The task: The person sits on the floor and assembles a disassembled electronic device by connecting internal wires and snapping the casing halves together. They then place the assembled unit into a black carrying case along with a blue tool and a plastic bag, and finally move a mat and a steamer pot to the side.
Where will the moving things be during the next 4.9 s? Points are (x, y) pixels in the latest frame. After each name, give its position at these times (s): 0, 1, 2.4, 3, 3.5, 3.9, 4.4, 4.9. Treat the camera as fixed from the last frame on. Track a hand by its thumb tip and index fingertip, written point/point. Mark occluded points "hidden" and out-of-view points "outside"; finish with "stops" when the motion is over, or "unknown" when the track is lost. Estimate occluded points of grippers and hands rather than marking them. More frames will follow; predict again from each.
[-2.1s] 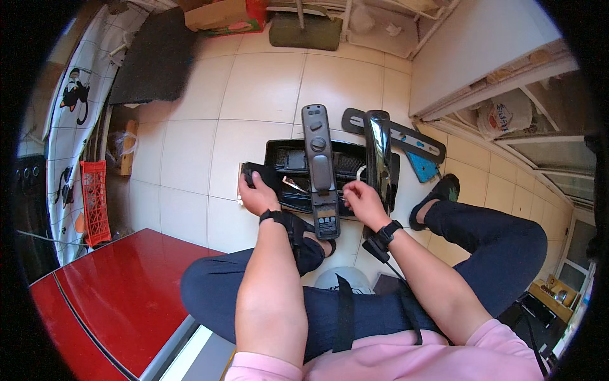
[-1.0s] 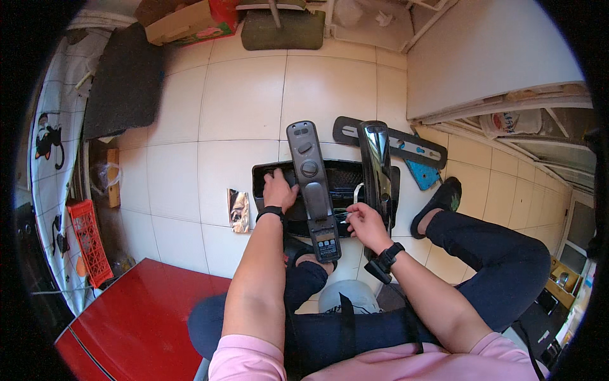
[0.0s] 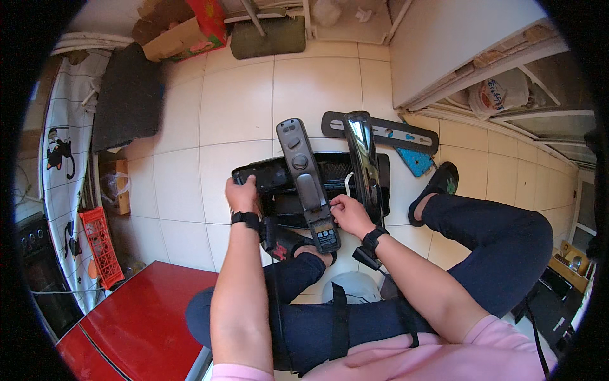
small glossy black battery cover: (262, 175) (316, 157) (278, 170) (255, 189) (250, 197) (250, 189) (270, 181) (275, 182)
left hand: (252, 174)/(244, 177) (289, 168)/(313, 161) (256, 170)/(268, 164) (236, 187)/(241, 183) (236, 195)/(241, 192) (238, 183)/(243, 185) (262, 176)/(263, 186) (260, 182)/(249, 180)
right hand: (332, 208)/(332, 204) (306, 191)/(344, 149) (388, 161)/(384, 165) (394, 160)/(392, 171) (390, 160)/(390, 162) (338, 202)/(339, 204) (335, 218)/(339, 216) (335, 211)/(332, 209)

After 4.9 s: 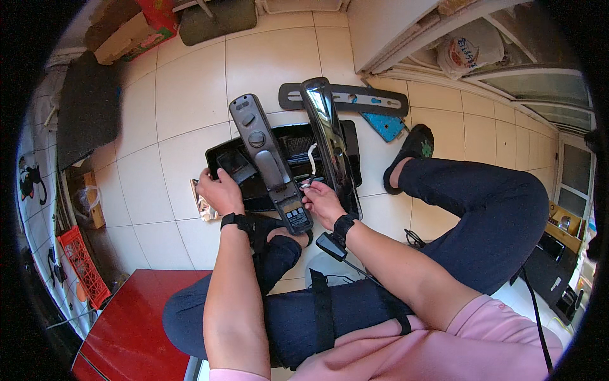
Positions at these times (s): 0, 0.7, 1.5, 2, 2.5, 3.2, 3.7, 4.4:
left hand: (220, 169)/(210, 168) (298, 188)/(297, 184) (298, 186)/(298, 183) (299, 191)/(298, 188) (299, 189)/(298, 185) (299, 190)/(298, 184) (289, 171)/(259, 185) (272, 178)/(273, 174)
right hand: (304, 188)/(301, 186) (299, 186)/(294, 185) (301, 185)/(295, 184) (305, 178)/(299, 185) (306, 177)/(301, 183) (306, 179)/(298, 182) (323, 174)/(351, 153) (335, 165)/(346, 150)

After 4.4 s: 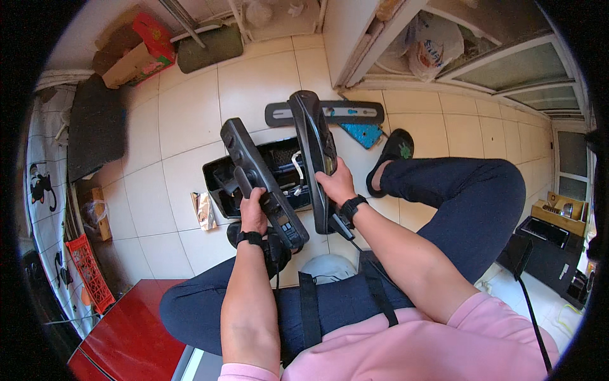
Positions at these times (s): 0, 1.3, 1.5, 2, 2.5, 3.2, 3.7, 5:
gray lock panel with knobs: (264, 185) (277, 179) (274, 177) (267, 179) stops
glossy black lock panel with long handle: (316, 162) (344, 155) (342, 156) (318, 166) (319, 160) stops
left hand: (262, 188)/(263, 185) (270, 186)/(281, 180) (263, 185)/(274, 182) (276, 187)/(256, 189) (293, 194)/(287, 177) (298, 198)/(294, 193) (295, 194)/(294, 190) (293, 189)/(290, 187)
right hand: (317, 173)/(328, 159) (355, 173)/(345, 154) (352, 173)/(342, 154) (326, 180)/(323, 167) (323, 171)/(324, 165) (324, 174)/(340, 162) (297, 187)/(294, 180) (300, 187)/(298, 182)

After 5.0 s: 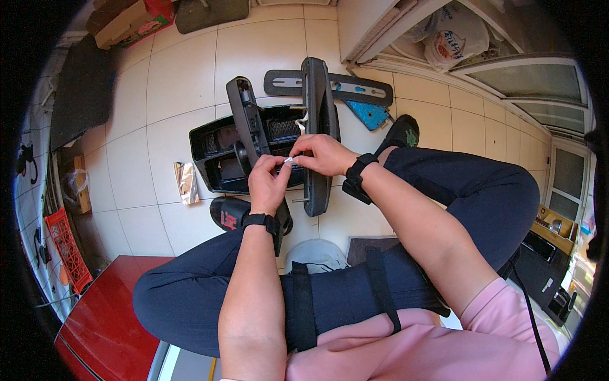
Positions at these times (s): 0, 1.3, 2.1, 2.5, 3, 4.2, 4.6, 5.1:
left hand: (288, 165)/(284, 162) (286, 163)/(283, 162) (285, 159)/(281, 153) (287, 157)/(287, 157) (287, 157)/(287, 156) (283, 154)/(280, 147) (279, 153)/(279, 150) (275, 149)/(277, 148)
right hand: (296, 163)/(294, 158) (294, 160)/(293, 155) (288, 148)/(289, 149) (293, 150)/(294, 147) (293, 151)/(293, 149) (291, 151)/(289, 144) (287, 145)/(287, 143) (281, 143)/(283, 141)

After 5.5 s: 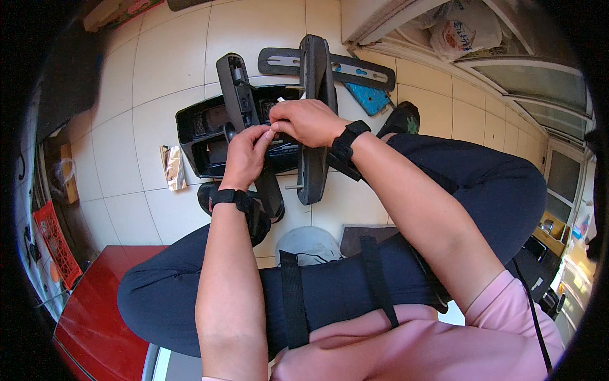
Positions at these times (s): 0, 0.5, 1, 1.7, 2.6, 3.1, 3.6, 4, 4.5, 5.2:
left hand: (272, 133)/(273, 132) (274, 134)/(273, 133) (279, 136)/(273, 132) (246, 132)/(236, 129) (283, 142)/(279, 139) (279, 142)/(279, 138) (276, 138)/(278, 138) (276, 140)/(277, 140) (276, 141)/(274, 140) (277, 144)/(273, 145)
right hand: (276, 128)/(278, 124) (281, 127)/(282, 120) (279, 125)/(287, 138) (313, 103)/(320, 111) (292, 126)/(290, 120) (285, 134)/(284, 128) (282, 132)/(281, 132) (283, 132)/(281, 133) (283, 135)/(281, 135) (282, 141)/(284, 137)

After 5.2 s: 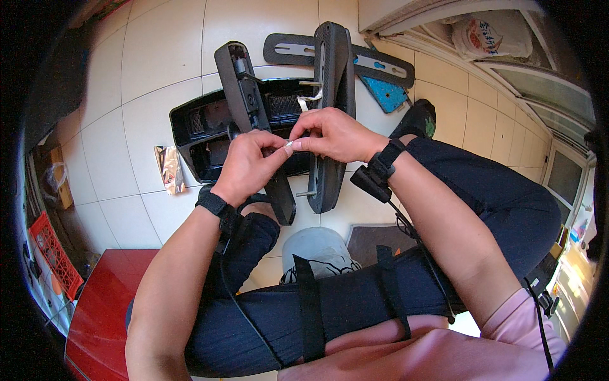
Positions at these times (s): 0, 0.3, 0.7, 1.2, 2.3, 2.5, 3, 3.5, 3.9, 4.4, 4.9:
gray lock panel with knobs: (254, 131) (254, 131) (254, 131) (253, 137) (95, 114) (37, 140) (35, 172) hidden hidden hidden hidden
glossy black lock panel with long handle: (333, 118) (333, 118) (333, 118) (326, 116) (327, 120) (310, 119) (280, 143) (286, 147) (304, 113) (409, 57) (404, 44)
left hand: (288, 149)/(283, 148) (286, 150)/(281, 147) (252, 118)/(251, 119) (266, 144)/(233, 135) (56, 121)/(72, 88) unknown
right hand: (295, 145)/(296, 140) (309, 119)/(310, 121) (335, 86)/(327, 84) (331, 127)/(349, 118) (342, 131)/(346, 107) (335, 122)/(330, 98) (289, 133)/(277, 123) (289, 139)/(284, 132) (334, 118)/(331, 87) (437, 91)/(441, 63) (443, 76)/(446, 48)

